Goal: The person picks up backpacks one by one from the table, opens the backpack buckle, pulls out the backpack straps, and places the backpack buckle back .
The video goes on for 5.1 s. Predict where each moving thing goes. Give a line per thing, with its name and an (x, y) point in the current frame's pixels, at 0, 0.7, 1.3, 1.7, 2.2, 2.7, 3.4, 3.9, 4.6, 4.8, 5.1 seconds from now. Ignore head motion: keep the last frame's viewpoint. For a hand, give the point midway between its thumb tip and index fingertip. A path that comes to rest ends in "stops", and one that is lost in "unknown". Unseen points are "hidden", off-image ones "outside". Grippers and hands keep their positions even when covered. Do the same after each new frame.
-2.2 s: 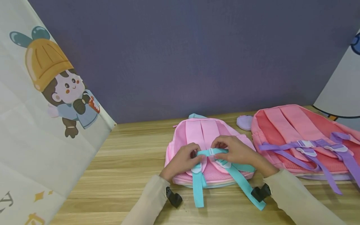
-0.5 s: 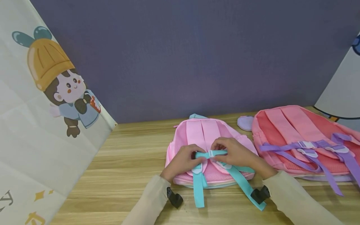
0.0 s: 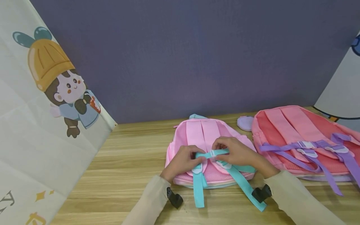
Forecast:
left hand: (207, 158) (205, 158) (204, 158) (204, 158) (206, 157) (206, 157) (203, 154) (196, 150) (196, 147) (195, 146) (190, 150)
right hand: (216, 157) (221, 153) (225, 151) (228, 151) (234, 152) (243, 151) (238, 144) (226, 141) (223, 138) (228, 137) (240, 138)

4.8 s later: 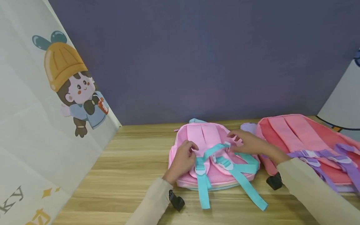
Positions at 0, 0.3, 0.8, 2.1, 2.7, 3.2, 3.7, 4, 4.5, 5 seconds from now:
light pink backpack with teal straps: (212, 156) (213, 155) (211, 156) (195, 159) (191, 159) (191, 159) (191, 159) (191, 159) (188, 158) (169, 157)
coral backpack with purple straps: (309, 151) (309, 151) (309, 151) (309, 151) (309, 151) (313, 163) (311, 161) (300, 160) (280, 159) (256, 161)
left hand: (197, 153) (193, 156) (185, 155) (172, 160) (224, 160) (267, 158) (289, 177) (277, 174) (259, 176) (233, 178)
right hand: (232, 145) (243, 147) (246, 153) (271, 147) (330, 144) unknown

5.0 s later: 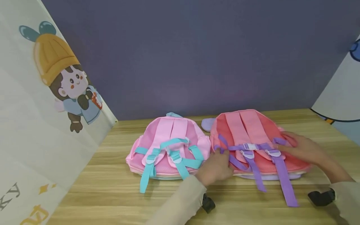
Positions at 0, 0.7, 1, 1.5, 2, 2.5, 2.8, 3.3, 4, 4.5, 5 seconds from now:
light pink backpack with teal straps: (169, 147) (152, 148) (153, 148) (154, 148) (151, 148) stops
coral backpack with purple straps: (254, 144) (234, 145) (235, 146) (235, 146) (232, 145) stops
left hand: (232, 163) (210, 161) (210, 162) (209, 163) (207, 164) (223, 146) (227, 147) (225, 149) stops
right hand: (282, 141) (260, 143) (260, 144) (261, 144) (259, 141) (243, 139) (231, 144) (230, 152) stops

